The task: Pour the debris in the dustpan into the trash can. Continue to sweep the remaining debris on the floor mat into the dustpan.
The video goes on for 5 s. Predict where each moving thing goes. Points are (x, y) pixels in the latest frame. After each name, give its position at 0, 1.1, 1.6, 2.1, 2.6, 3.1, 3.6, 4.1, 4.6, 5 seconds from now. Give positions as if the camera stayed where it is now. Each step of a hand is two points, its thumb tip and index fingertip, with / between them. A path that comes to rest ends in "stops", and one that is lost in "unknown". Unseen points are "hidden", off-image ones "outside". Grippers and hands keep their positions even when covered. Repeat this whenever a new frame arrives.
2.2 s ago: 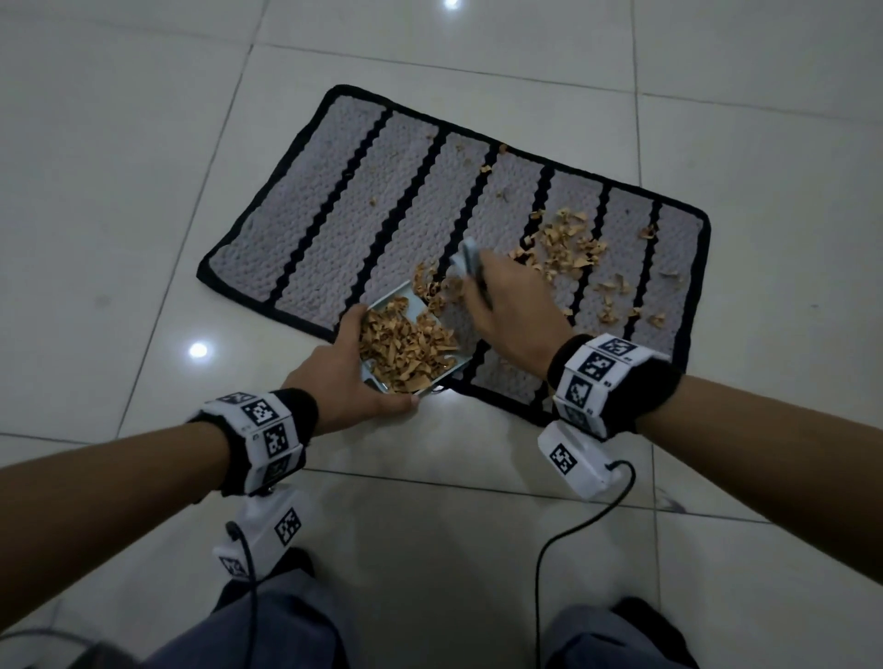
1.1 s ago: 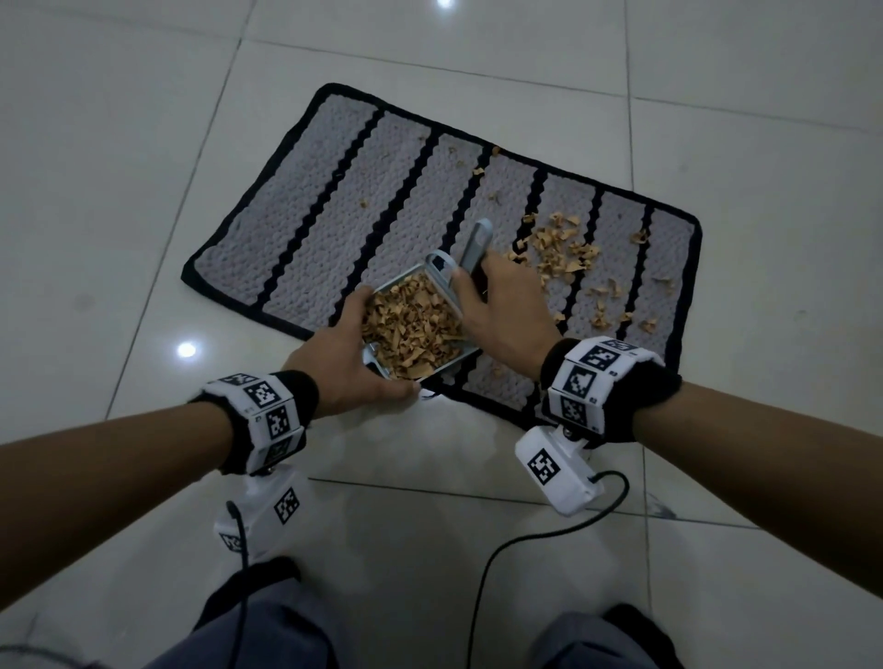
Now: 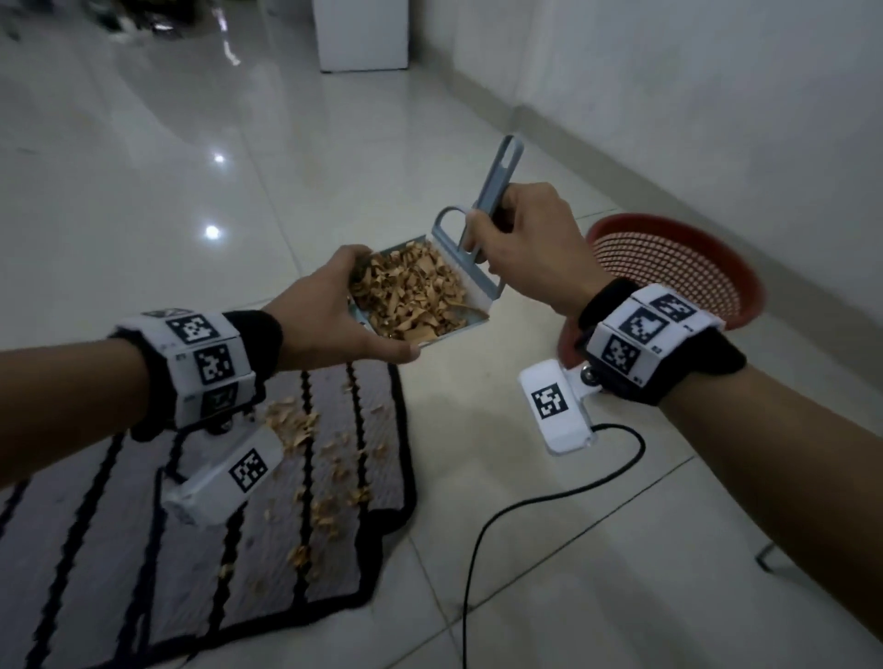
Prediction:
small light blue dustpan: (414, 291) (669, 243) (659, 238) (650, 227) (661, 248) (664, 236) (644, 205) (349, 270) (110, 586) (133, 647)
small light blue hand brush: (476, 241) (740, 262) (735, 246) (744, 246) (731, 245) (735, 250) (709, 221) (412, 273) (258, 519) (276, 546)
heap of brown wood chips: (410, 292) (667, 250) (658, 272) hidden hidden hidden hidden hidden hidden hidden
left hand: (423, 351)/(378, 251) (623, 252)/(675, 194) (626, 242)/(681, 193) (610, 233)/(674, 180) (628, 255)/(687, 199) (639, 254)/(668, 188) (631, 232)/(636, 159) (344, 325)/(332, 228) outside/(74, 543) outside/(101, 602)
right hand: (473, 208)/(477, 237) (743, 267)/(741, 254) (743, 255)/(741, 240) (754, 241)/(749, 239) (738, 236)/(731, 247) (744, 244)/(734, 252) (716, 218)/(709, 221) (425, 264)/(418, 269) (249, 523)/(255, 532) (268, 541)/(300, 533)

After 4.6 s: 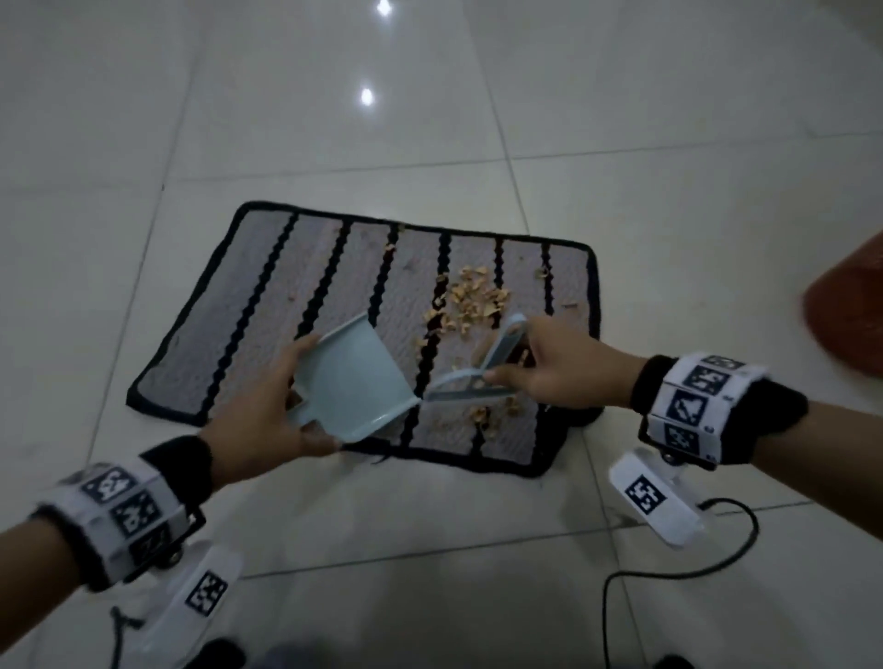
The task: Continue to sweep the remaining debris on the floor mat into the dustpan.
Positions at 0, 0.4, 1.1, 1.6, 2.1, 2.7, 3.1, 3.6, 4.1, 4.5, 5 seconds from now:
small light blue dustpan: (352, 381) (354, 433) (375, 436) (431, 438) (461, 441) (472, 442) (473, 444) (471, 445) (459, 446) (444, 440) (375, 438)
small light blue hand brush: (486, 370) (474, 399) (504, 338) (526, 335) (535, 329) (537, 328) (548, 293) (577, 259) (560, 247) (500, 273) (462, 249)
left hand: (347, 446)/(327, 336) (349, 498)/(331, 390) (374, 497)/(339, 396) (430, 502)/(400, 395) (459, 499)/(432, 390) (472, 498)/(438, 389) (473, 496)/(438, 387) (475, 498)/(436, 390) (460, 501)/(417, 391) (449, 492)/(408, 388) (387, 496)/(333, 403)
right hand: (479, 370)/(479, 380) (470, 392)/(495, 396) (507, 331)/(505, 342) (533, 331)/(532, 338) (543, 328)/(537, 332) (540, 319)/(552, 318) (554, 280)/(552, 287) (580, 250)/(582, 240) (556, 243)/(559, 233) (505, 274)/(502, 263) (476, 254)/(468, 239)

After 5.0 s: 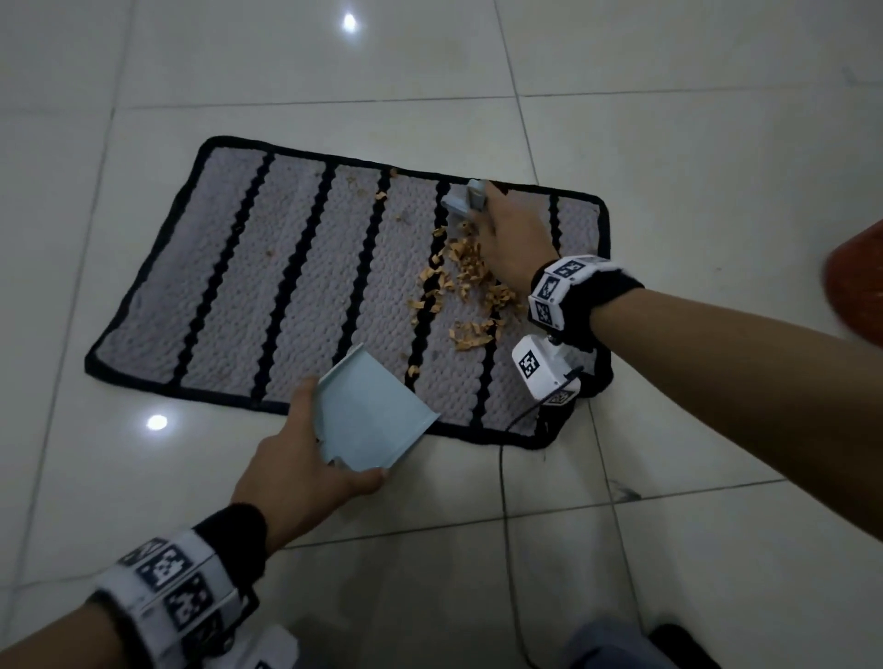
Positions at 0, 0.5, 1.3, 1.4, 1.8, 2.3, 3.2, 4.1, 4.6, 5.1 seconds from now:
small light blue hand brush: (466, 201) (459, 232) (389, 343) (389, 353) (464, 280) (517, 277) (393, 364) (408, 320) (440, 251) (451, 313)
heap of brown wood chips: (464, 276) (454, 282) (500, 305) (499, 306) (420, 373) (427, 366) (372, 402) (376, 413) stops
left hand: (384, 475)/(322, 374) (388, 463)/(325, 368) (397, 460)/(327, 371) stops
right hand: (483, 208)/(473, 190) (472, 237)/(464, 215) (403, 352)/(394, 350) (404, 365)/(393, 363) (479, 285)/(470, 275) (513, 284)/(515, 288) (394, 373)/(388, 373) (430, 319)/(405, 319) (455, 251)/(441, 248) (468, 320)/(450, 308)

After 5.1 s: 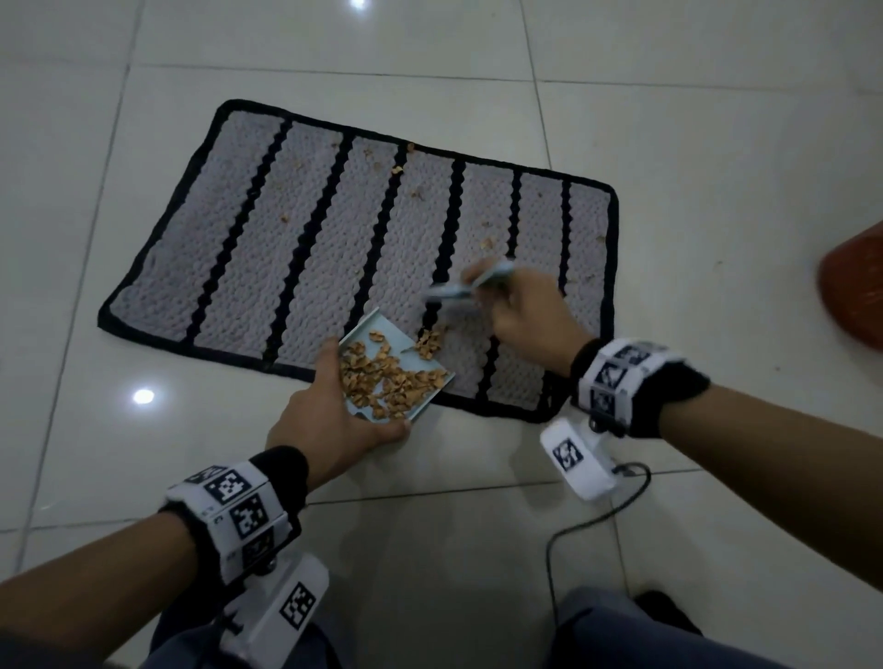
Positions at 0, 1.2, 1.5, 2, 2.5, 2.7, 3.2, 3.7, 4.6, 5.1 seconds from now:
small light blue hand brush: (466, 286) (421, 348) (560, 273) (474, 300) (506, 286) (527, 254) (498, 272) (505, 272) (619, 191) (485, 282)
right hand: (483, 292)/(465, 281) (421, 352)/(411, 339) (557, 281)/(548, 285) (475, 309)/(467, 306) (512, 298)/(506, 298) (535, 255)/(520, 257) (504, 282)/(497, 284) (506, 275)/(497, 281) (621, 191)/(619, 193) (502, 292)/(489, 280)

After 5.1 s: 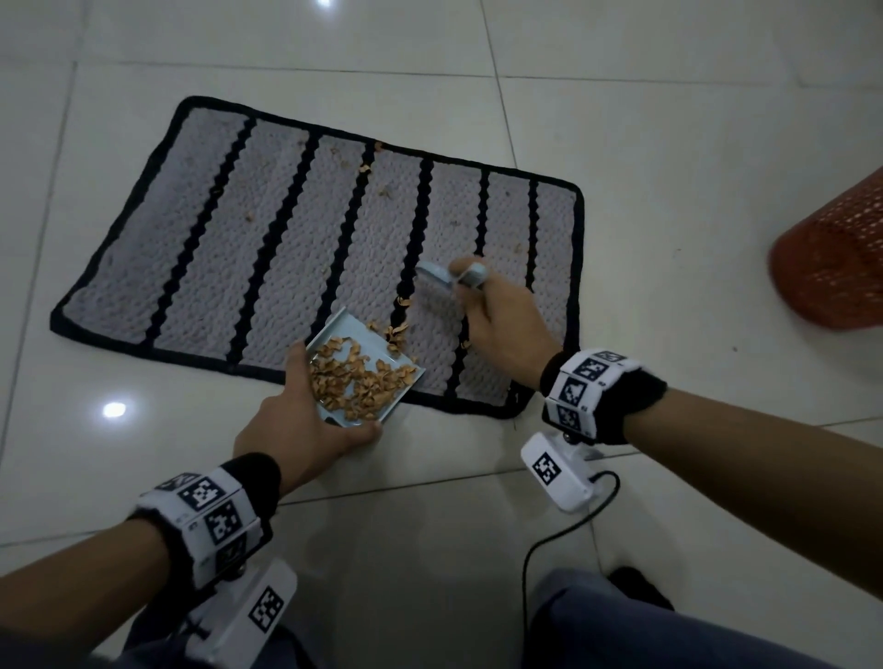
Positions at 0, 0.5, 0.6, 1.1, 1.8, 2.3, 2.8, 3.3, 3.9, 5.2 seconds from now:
small light blue hand brush: (450, 276) (471, 259) (439, 285) (476, 216) (346, 125) (402, 240) (287, 83) (400, 152) (391, 168) (409, 229)
right hand: (467, 284)/(453, 273) (481, 268)/(471, 261) (457, 290)/(442, 283) (493, 231)/(481, 222) (358, 127)/(350, 129) (430, 229)/(403, 233) (305, 85)/(291, 87) (414, 155)/(405, 152) (404, 178)/(396, 169) (429, 235)/(418, 235)

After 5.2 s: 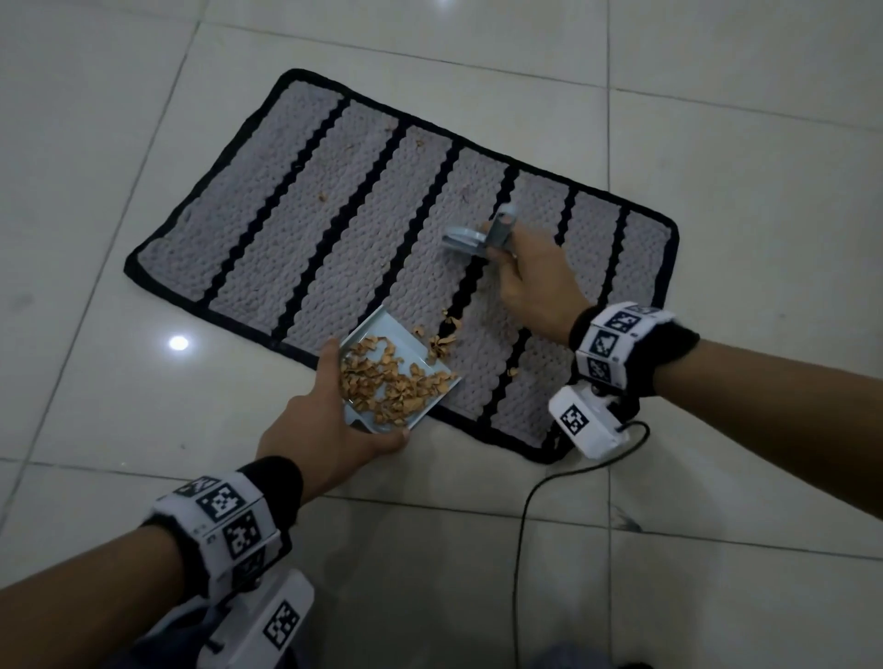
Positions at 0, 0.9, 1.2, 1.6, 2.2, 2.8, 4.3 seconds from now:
small light blue dustpan: (393, 372) (392, 359) (382, 359) (394, 357) (384, 361) (371, 358) (377, 365)
small light blue hand brush: (480, 239) (468, 315) (403, 342) (452, 331) (458, 285) (509, 289) (502, 233)
heap of brown wood chips: (389, 383) (387, 367) (372, 368) (384, 367) (375, 368) (362, 366) (369, 375)
left hand: (411, 432)/(337, 333) (387, 422)/(359, 301) (385, 425)/(357, 302) (396, 433)/(359, 308) (384, 424)/(353, 310) (372, 425)/(336, 305) (382, 430)/(338, 314)
right hand: (500, 249)/(488, 246) (467, 347)/(470, 301) (403, 376)/(397, 324) (456, 342)/(439, 321) (472, 309)/(460, 294) (517, 296)/(502, 294) (515, 247)/(501, 238)

